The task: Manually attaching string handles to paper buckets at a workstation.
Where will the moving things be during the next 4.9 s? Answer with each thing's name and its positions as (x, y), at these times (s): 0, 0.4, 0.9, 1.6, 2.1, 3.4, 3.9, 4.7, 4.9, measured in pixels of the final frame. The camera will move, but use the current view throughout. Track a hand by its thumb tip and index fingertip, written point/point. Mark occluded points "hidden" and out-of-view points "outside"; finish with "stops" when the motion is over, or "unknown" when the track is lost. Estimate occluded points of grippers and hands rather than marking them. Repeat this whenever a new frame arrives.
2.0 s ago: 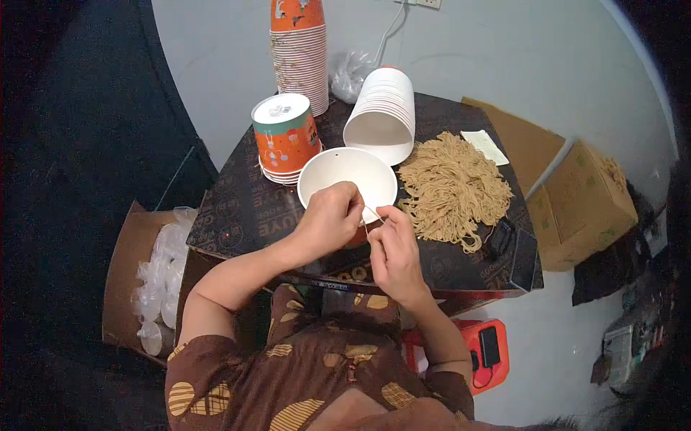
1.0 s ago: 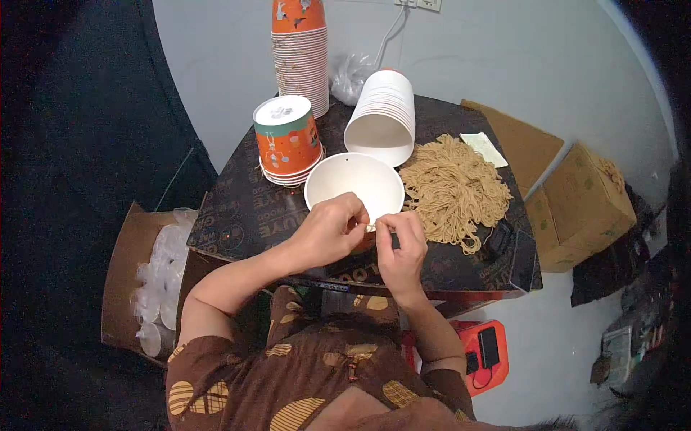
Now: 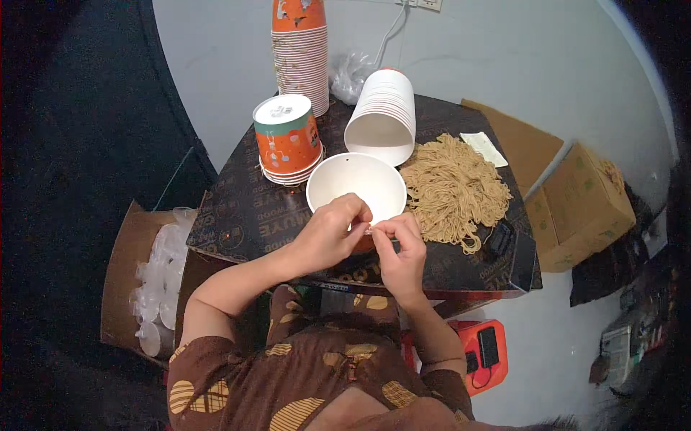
orange paper bucket with white inside: (356, 198) (356, 198) (356, 198) (347, 209) (326, 200) (349, 200) (351, 200) (346, 207) (345, 207)
tan string: (369, 228) (371, 229) (369, 244) (394, 257) (399, 256) (372, 247) (394, 238) (382, 240) (381, 240)
left hand: (365, 227)/(363, 221) (362, 233)/(359, 228) (356, 224)/(356, 221) (288, 210)/(298, 202) (353, 233)/(351, 223) (358, 298)/(355, 295) (306, 221)/(314, 197) (324, 235)/(320, 221) (322, 231)/(319, 221)
right hand: (373, 232)/(377, 231) (372, 232)/(376, 231) (376, 253)/(378, 255) (400, 288)/(397, 285) (414, 316)/(412, 314) (378, 295)/(373, 279) (391, 281)/(390, 284) (372, 263)/(377, 268) (370, 261)/(374, 265)

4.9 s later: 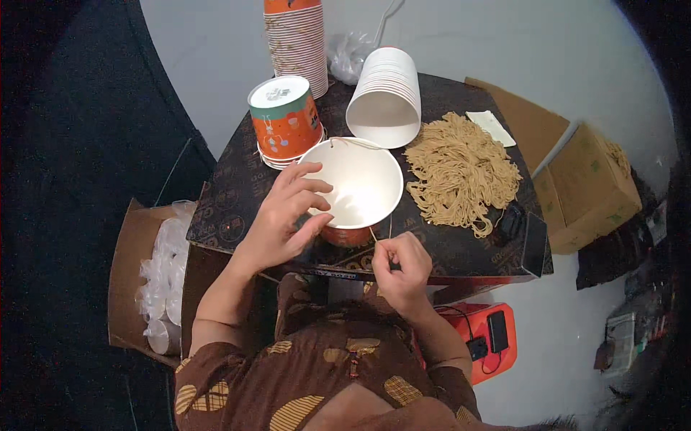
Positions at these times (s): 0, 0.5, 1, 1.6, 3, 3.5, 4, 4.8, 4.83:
tan string: (390, 225) (383, 220) (375, 226) (375, 222) (392, 215) (393, 205) (391, 209) (381, 217) (381, 218)
left hand: (327, 218)/(323, 207) (347, 207)/(368, 191) (361, 216)/(374, 212) (363, 224)/(361, 222) (376, 228)/(377, 226) (379, 228)/(378, 226) (381, 227)/(379, 224) (375, 222)/(375, 220) (376, 223)/(376, 221)
right hand: (379, 248)/(384, 252) (375, 236)/(380, 239) (373, 236)/(379, 235) (371, 231)/(376, 232) (404, 225)/(402, 216) (406, 207)/(402, 198) (395, 225)/(397, 215) (381, 234)/(386, 228) (382, 234)/(387, 228)

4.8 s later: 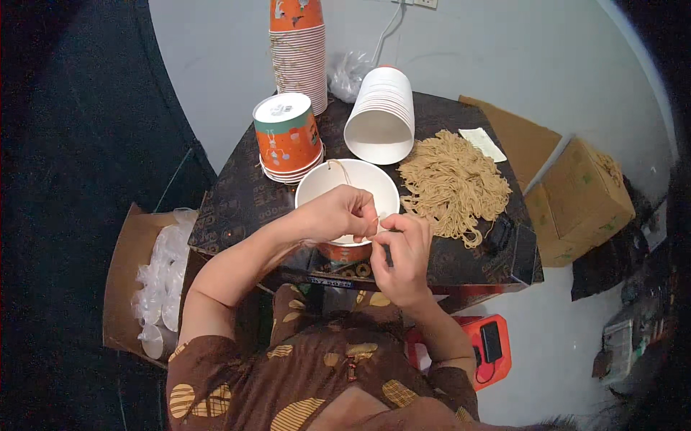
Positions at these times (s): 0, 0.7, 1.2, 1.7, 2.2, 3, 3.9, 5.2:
tan string: (376, 227) (365, 203) (362, 206) (355, 198) (360, 196) (361, 196) (365, 226) (367, 204)
left hand: (370, 233)/(370, 230) (364, 234)/(361, 226) stops
right hand: (377, 243)/(381, 236) (377, 234)/(377, 227) (372, 235)/(369, 225) (371, 236)/(370, 226) (374, 235)/(375, 230) (375, 236)/(373, 221) (375, 233)/(379, 228) (373, 236)/(373, 234)

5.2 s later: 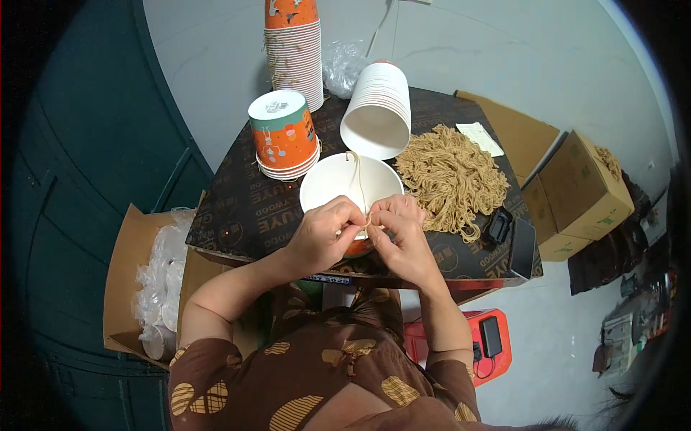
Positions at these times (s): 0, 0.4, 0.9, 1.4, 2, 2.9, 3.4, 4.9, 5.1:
orange paper bucket with white inside: (352, 198) (348, 196) (349, 196) (346, 198) (343, 201) (343, 201) (343, 201) (173, 120) (210, 90)
tan string: (364, 198) (362, 196) (363, 200) (358, 199) (360, 201) (365, 204) (367, 204) (232, 178) hidden
left hand: (358, 227)/(358, 222) (357, 223)/(356, 219) (358, 211)/(353, 211) (352, 230)/(352, 227) (349, 243)/(347, 241) (349, 239)/(349, 234) (346, 243)/(353, 239) (202, 112)/(200, 110) (248, 86)/(246, 83)
right hand: (370, 230)/(370, 229) (371, 231)/(375, 225) (374, 253)/(374, 245) (370, 236)/(374, 231) (367, 234)/(371, 231) (363, 244)/(365, 239) (362, 244)/(364, 241) (437, 250)/(436, 243) (430, 249)/(429, 245)

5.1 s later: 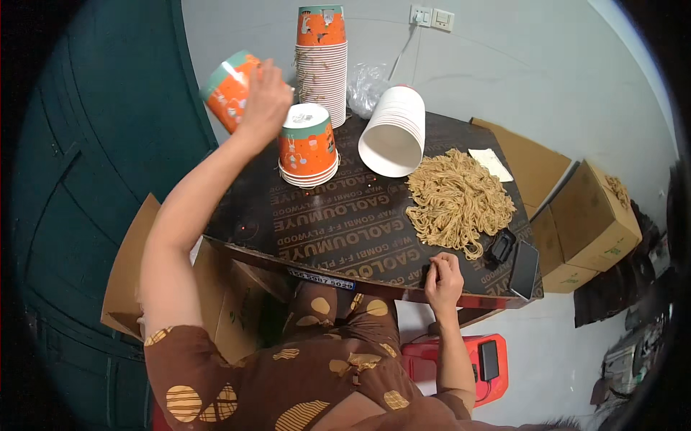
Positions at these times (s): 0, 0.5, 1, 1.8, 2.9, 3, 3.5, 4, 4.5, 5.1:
orange paper bucket with white inside: (244, 95) (297, 110) (321, 126) (311, 138) stops
orange paper bucket with white inside: (391, 150) (391, 150) (391, 150) (394, 150) (364, 207) (365, 210) (370, 204) stops
tan string: hidden hidden hidden hidden hidden hidden (447, 240) (421, 264) (408, 257) (392, 269)
left hand: (278, 96)/(277, 93) (342, 118)/(335, 107) (358, 152)/(354, 140) (375, 129)/(376, 125) (330, 177)/(340, 172) (330, 178)/(337, 174) (312, 188)/(318, 180) (325, 210)/(337, 203) (365, 282)/(351, 282) (313, 205)/(327, 189)
right hand: (433, 265)/(433, 260) (429, 268)/(429, 265) (428, 270)/(429, 265) (426, 274)/(428, 269) (456, 250)/(458, 246) (456, 246)/(457, 242) (449, 251)/(444, 242) (379, 308)/(376, 303) (363, 291)/(363, 290) (337, 319)/(341, 320)

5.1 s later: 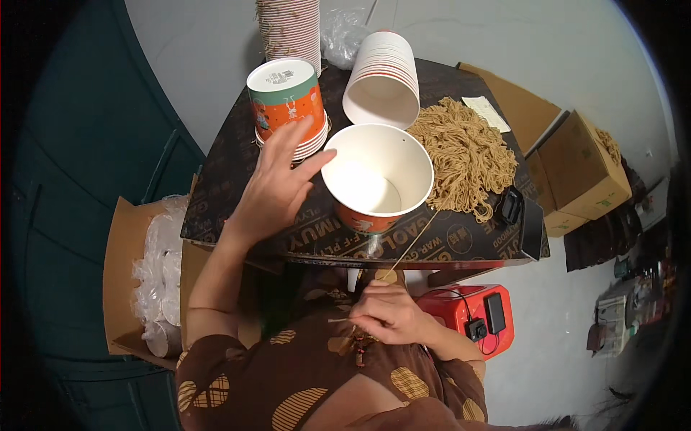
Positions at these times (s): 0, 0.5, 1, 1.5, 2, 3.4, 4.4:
tan string: (408, 248) (430, 238) (435, 230) (434, 229) (438, 227) (419, 220) (414, 213)
left hand: (305, 184)/(320, 164) (363, 231)/(369, 217) (344, 203)/(348, 190) (350, 199)/(357, 188) (382, 213)/(392, 208) (407, 228)/(406, 224) (405, 224)/(401, 217)
right hand: (356, 312)/(361, 314) (402, 254)/(409, 259) (403, 241)/(405, 246) (399, 237)/(401, 240) (391, 228)/(395, 230) (428, 223)/(425, 214) (414, 223)/(419, 215)

